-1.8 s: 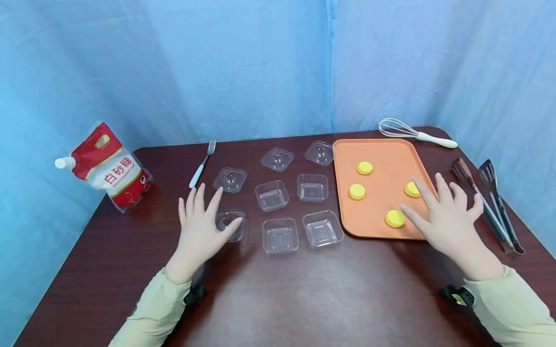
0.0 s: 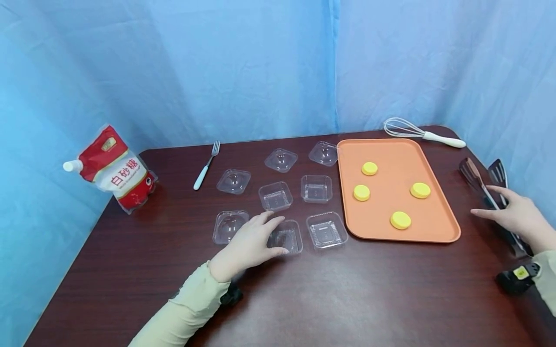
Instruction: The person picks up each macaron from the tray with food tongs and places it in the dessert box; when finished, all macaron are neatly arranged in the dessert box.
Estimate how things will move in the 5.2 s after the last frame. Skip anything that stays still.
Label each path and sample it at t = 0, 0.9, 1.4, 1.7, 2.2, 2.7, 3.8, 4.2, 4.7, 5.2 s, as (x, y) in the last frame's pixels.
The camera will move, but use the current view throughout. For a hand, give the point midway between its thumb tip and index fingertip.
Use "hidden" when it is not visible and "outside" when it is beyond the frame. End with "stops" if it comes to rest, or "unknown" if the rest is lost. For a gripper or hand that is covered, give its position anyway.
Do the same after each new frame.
metal food tongs: (499, 203) (494, 203) (487, 199) (480, 194) (466, 196) (454, 203) (448, 228) (449, 227) (449, 226) (441, 225)
right hand: (485, 195) (493, 199) (484, 193) (474, 188) (460, 188) (451, 206) (446, 228) (447, 227) (451, 227) (440, 226)

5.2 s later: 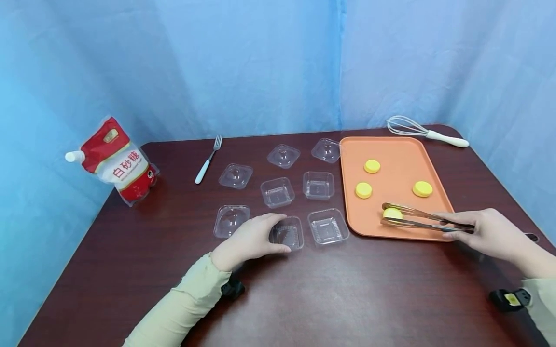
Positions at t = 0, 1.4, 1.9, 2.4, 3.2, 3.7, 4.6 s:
metal food tongs: (443, 224) (385, 222) (372, 222) (360, 225) (344, 225) (337, 226) (335, 225)
yellow macaron: (393, 215) (336, 222) (322, 225) (312, 231) (297, 231) (291, 232) (288, 232)
right hand: (441, 226) (385, 221) (370, 221) (358, 226) (341, 224) (338, 222) (334, 224)

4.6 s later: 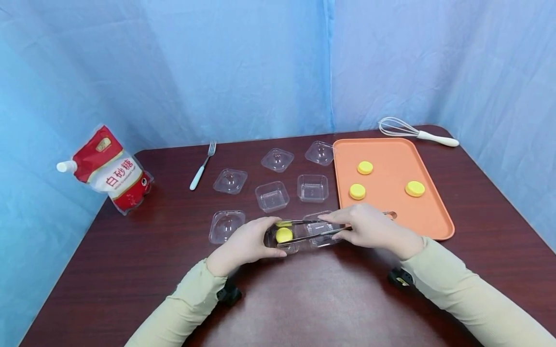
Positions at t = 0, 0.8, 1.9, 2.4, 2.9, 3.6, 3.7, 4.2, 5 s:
metal food tongs: (330, 227) (339, 221) (402, 197) (405, 198) (404, 199) (402, 201) stops
right hand: (329, 226) (341, 222) (401, 200) (404, 199) (402, 201) (399, 204) stops

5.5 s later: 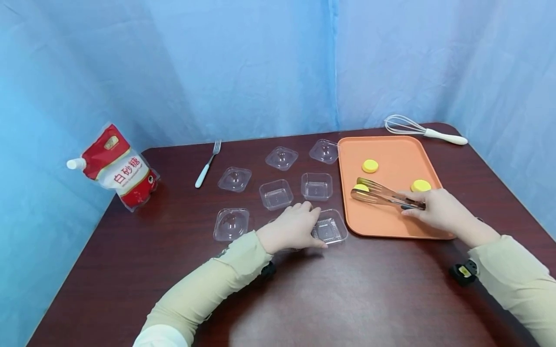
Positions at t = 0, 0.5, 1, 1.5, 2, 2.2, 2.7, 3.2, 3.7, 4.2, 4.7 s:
metal food tongs: (405, 200) (405, 201) (406, 201) (407, 200) (412, 200) (414, 202) (414, 210) (410, 218) (406, 225) (397, 227) (398, 225)
yellow macaron: (361, 191) (361, 190) (360, 191) (359, 191) (360, 188) (359, 189) (356, 198) (350, 207) (346, 217) (339, 223) (339, 222)
right hand: (402, 204) (403, 204) (403, 202) (404, 201) (409, 201) (411, 202) (409, 212) (407, 218) (404, 224) (394, 229) (395, 225)

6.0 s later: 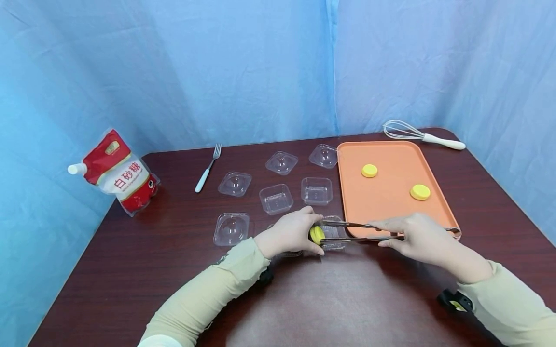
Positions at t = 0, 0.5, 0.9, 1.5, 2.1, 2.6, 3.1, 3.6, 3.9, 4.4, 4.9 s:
metal food tongs: (378, 233) (378, 231) (376, 232) (380, 227) (381, 229) (397, 222) (425, 208) (449, 207) (458, 206) stops
right hand: (378, 232) (376, 229) (371, 231) (379, 224) (378, 229) (390, 223) (422, 210) (448, 206) (456, 205) (460, 204) (458, 210)

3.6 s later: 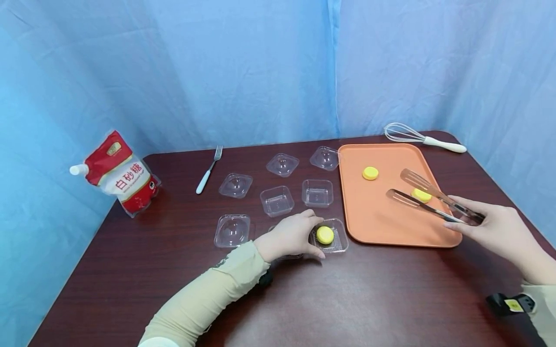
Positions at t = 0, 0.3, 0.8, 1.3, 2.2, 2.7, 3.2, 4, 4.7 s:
metal food tongs: (450, 209) (459, 209) (461, 209) (459, 212) stops
left hand: (328, 238) (328, 238) (327, 238) (328, 237) (328, 236) (326, 227) (300, 203) (284, 201) (282, 200)
right hand: (449, 209) (457, 208) (461, 207) (459, 212) stops

